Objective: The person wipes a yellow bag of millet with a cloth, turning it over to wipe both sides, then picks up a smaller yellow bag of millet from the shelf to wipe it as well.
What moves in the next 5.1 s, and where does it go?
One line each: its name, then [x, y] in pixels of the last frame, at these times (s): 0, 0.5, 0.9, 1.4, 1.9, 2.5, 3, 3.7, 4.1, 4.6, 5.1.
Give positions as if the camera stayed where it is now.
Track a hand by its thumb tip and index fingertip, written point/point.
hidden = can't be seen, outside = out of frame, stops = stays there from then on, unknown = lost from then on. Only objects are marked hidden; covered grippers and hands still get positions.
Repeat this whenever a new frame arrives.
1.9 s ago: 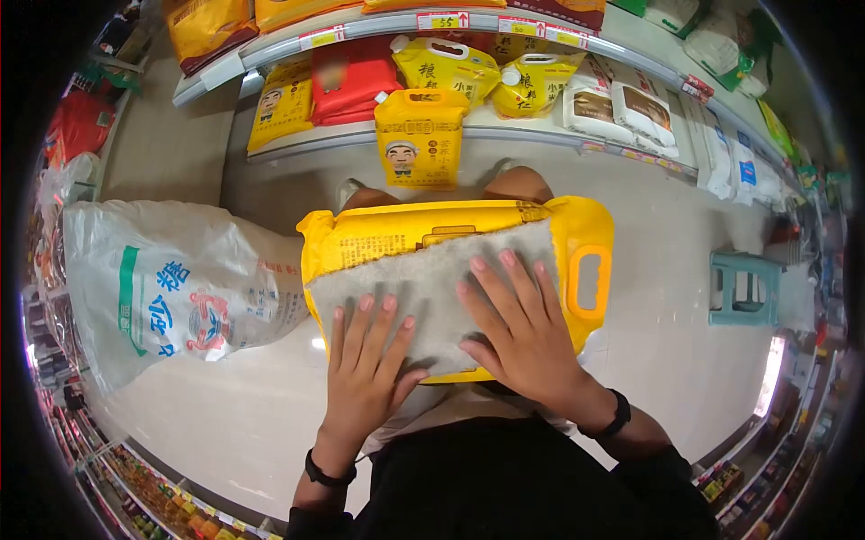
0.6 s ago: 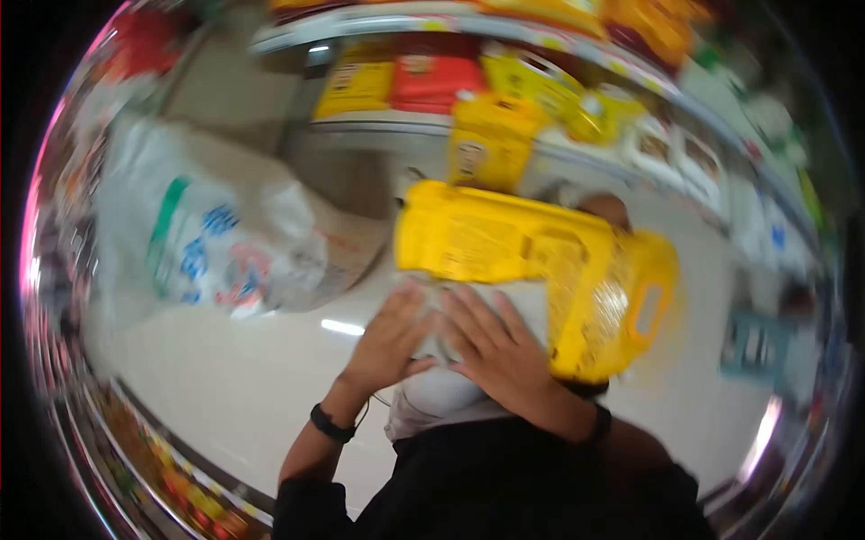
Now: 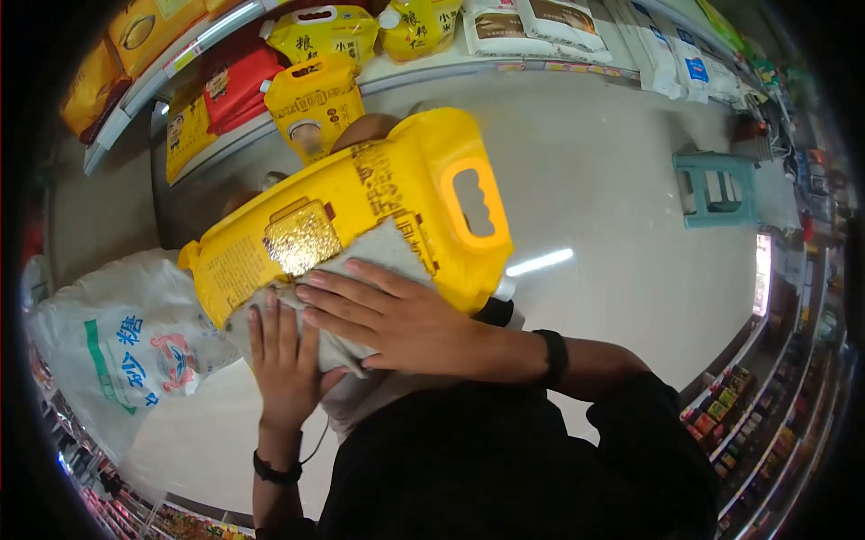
yellow millet bag with orange handle: [354, 246] [331, 251] [331, 253] [364, 244] [342, 257] [336, 284] [352, 296] [338, 277] [317, 279] [314, 268] [312, 276]
grey cloth: [338, 300] [409, 286] [410, 293] [322, 304] [287, 303] [272, 259] [299, 242] [375, 194] [411, 239] [320, 298] [347, 305]
left hand: [348, 365]/[305, 306] [433, 332]/[423, 282] [423, 345]/[421, 297] [317, 365]/[287, 314] [295, 360]/[232, 290] [261, 293]/[203, 227] [290, 272]/[246, 200] [319, 329]/[286, 248] [290, 326]/[255, 273] [268, 321]/[248, 258] [347, 366]/[332, 312]
right hand: [372, 363]/[311, 309] [467, 314]/[436, 268] [462, 320]/[434, 288] [317, 354]/[284, 312] [313, 365]/[264, 311] [283, 299]/[222, 240] [344, 265]/[283, 211] [428, 215]/[438, 140] [454, 332]/[463, 271] [334, 370]/[304, 335] [404, 341]/[370, 309]

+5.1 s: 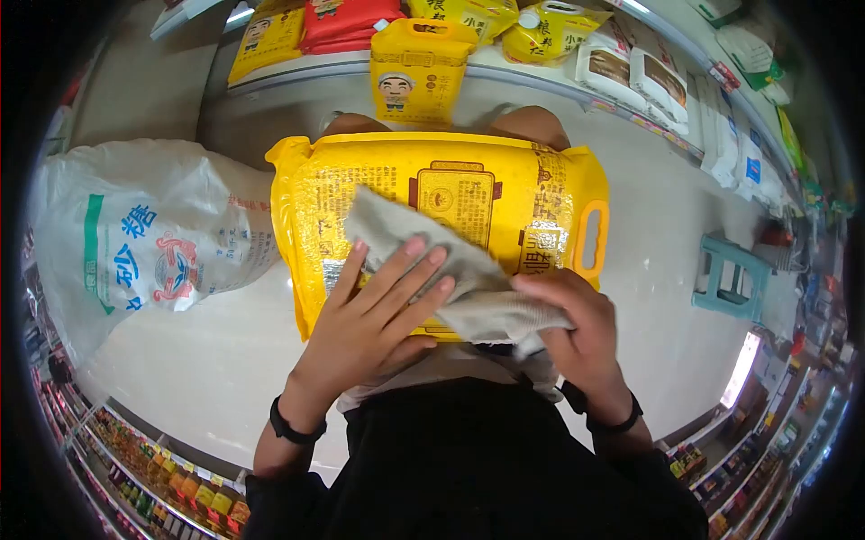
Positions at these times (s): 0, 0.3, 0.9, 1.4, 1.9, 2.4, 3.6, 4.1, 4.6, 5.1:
grey cloth: [457, 277] [455, 312] [469, 393] [414, 267] [430, 263] stops
left hand: [429, 339]/[448, 280] [408, 331]/[419, 302] [400, 428]/[411, 389] [386, 304]/[381, 253] [416, 289]/[410, 229] [293, 249]/[390, 209] [296, 248]/[389, 204] unknown
right hand: [517, 331]/[507, 291] [518, 344]/[514, 272] [554, 404]/[544, 383] [486, 356]/[472, 335] [494, 336]/[473, 320] [569, 226]/[482, 210] stops

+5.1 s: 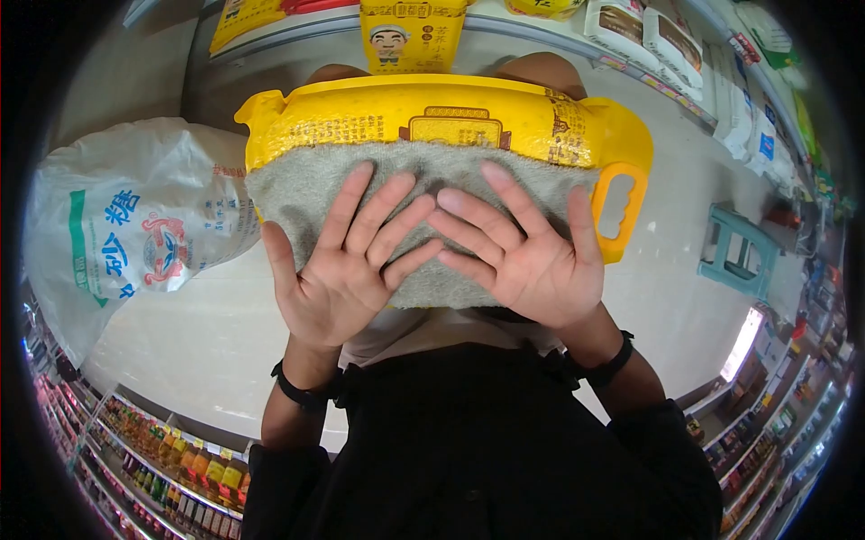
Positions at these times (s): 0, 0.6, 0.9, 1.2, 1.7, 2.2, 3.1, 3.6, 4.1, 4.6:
left hand: [264, 225]/[368, 162] [302, 282]/[333, 252] [305, 277]/[341, 241] [314, 278]/[346, 242] [332, 291]/[337, 256] [337, 283]/[396, 194] [349, 294]/[415, 219] [343, 285]/[386, 242] [346, 291]/[364, 285] [346, 287]/[364, 285]
right hand: [582, 187]/[480, 161] [589, 195]/[523, 235] [579, 194]/[463, 196] [580, 195]/[487, 180] [582, 198]/[497, 190] [577, 198]/[496, 201] [572, 199]/[448, 222] [568, 201]/[479, 223] [542, 253]/[522, 291] [548, 254]/[529, 293]

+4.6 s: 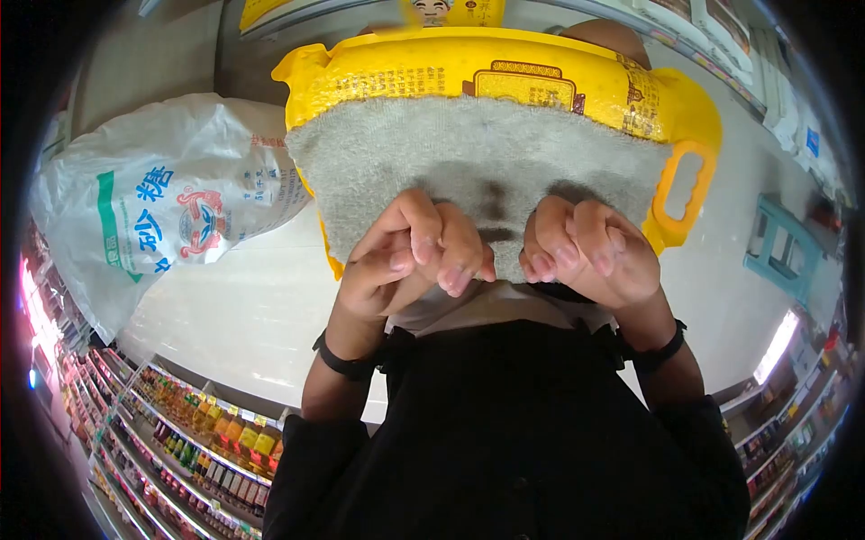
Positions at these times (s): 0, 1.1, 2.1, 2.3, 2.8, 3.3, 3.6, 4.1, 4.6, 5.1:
grey cloth: [476, 185] [485, 190] [546, 201] [544, 210] [537, 248] [506, 168] [508, 116] [510, 101] [509, 197] [466, 224]
left hand: [398, 256]/[418, 255] [495, 251]/[460, 275] [521, 242]/[519, 166] [517, 250]/[518, 174] [464, 289]/[498, 239] [449, 234]/[463, 122] [443, 120]/[440, 22] [448, 99]/[441, 17] [466, 259]/[478, 177] [422, 275]/[385, 200]
right hand: [624, 231]/[600, 272] [521, 276]/[560, 281] [540, 244]/[558, 180] [538, 255]/[554, 198] [594, 282]/[568, 253] [616, 231]/[576, 147] [609, 173]/[561, 58] [583, 116]/[544, 37] [563, 273]/[525, 230] [538, 301]/[493, 260]

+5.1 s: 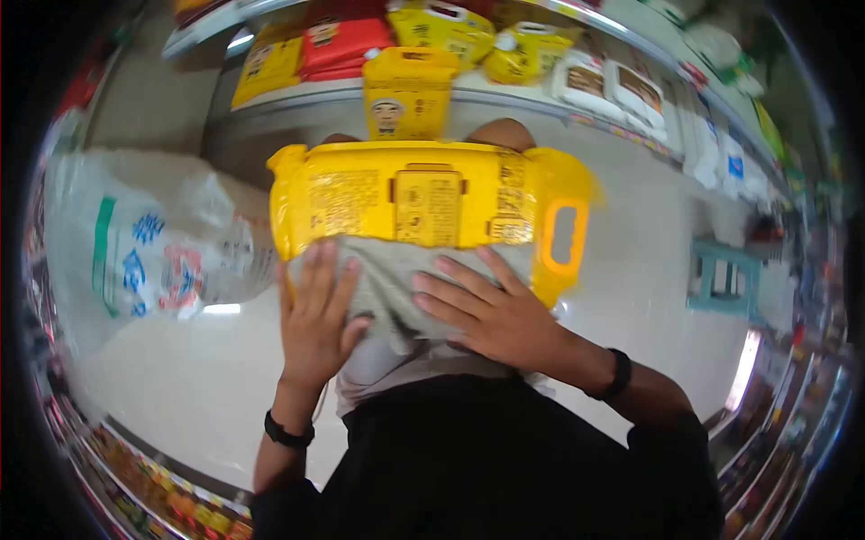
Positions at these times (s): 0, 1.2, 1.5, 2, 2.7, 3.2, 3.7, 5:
yellow millet bag with orange handle: [426, 229] [419, 238] [421, 228] [425, 230] [467, 233] [579, 236] [532, 197] [407, 124]
grey cloth: [406, 286] [516, 195] [552, 189] [573, 229] hidden hidden [576, 250] [431, 89]
left hand: [372, 317]/[347, 261] [400, 293]/[376, 248] [402, 296]/[381, 250] [401, 286]/[386, 242] [392, 311]/[382, 255] [268, 277]/[364, 232] [507, 324]/[515, 234] [397, 70]/[397, 63]
right hand: [460, 332]/[422, 298] [553, 215]/[559, 174] [588, 221]/[577, 205] [590, 277]/[573, 252] [637, 319]/[637, 314] [642, 377]/[665, 362] [582, 213]/[596, 207] [426, 74]/[428, 59]

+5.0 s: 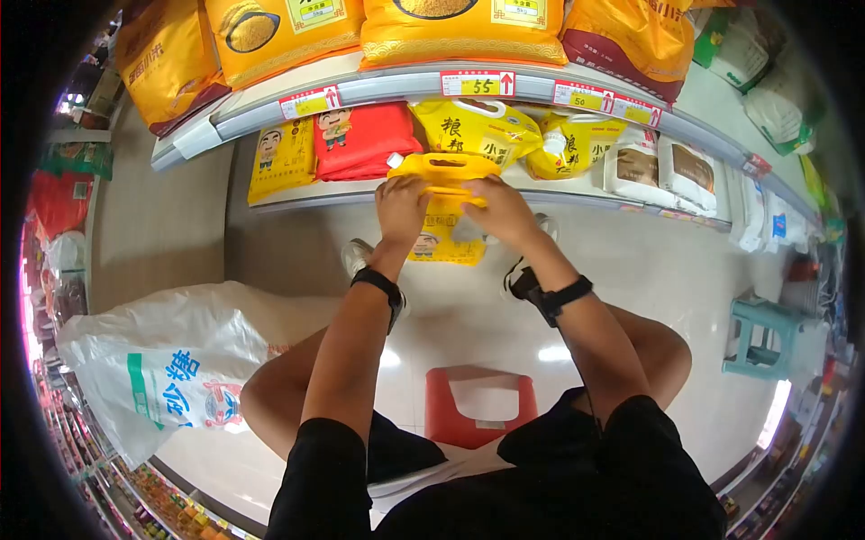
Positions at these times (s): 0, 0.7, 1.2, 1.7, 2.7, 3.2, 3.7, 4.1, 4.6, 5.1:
grey cloth: [469, 225] [475, 338] [441, 220] [407, 185] [424, 215] [418, 198] [415, 197] [412, 189] [415, 218] [392, 228]
left hand: [428, 192]/[426, 180] [479, 307]/[492, 267] [433, 175]/[425, 164] [379, 168]/[371, 161] [404, 200]/[398, 189] [395, 214]/[392, 187] [387, 195]/[393, 176] [399, 208]/[387, 177] [405, 204]/[402, 181] [330, 192]/[342, 186]
right hand: [463, 205]/[464, 182] [503, 299]/[474, 257] [425, 199]/[437, 167] [403, 156]/[401, 143] [430, 195]/[424, 161] [461, 194]/[428, 169] [436, 205]/[415, 174] [418, 201]/[408, 171] [427, 214]/[418, 161] [436, 188]/[423, 173]

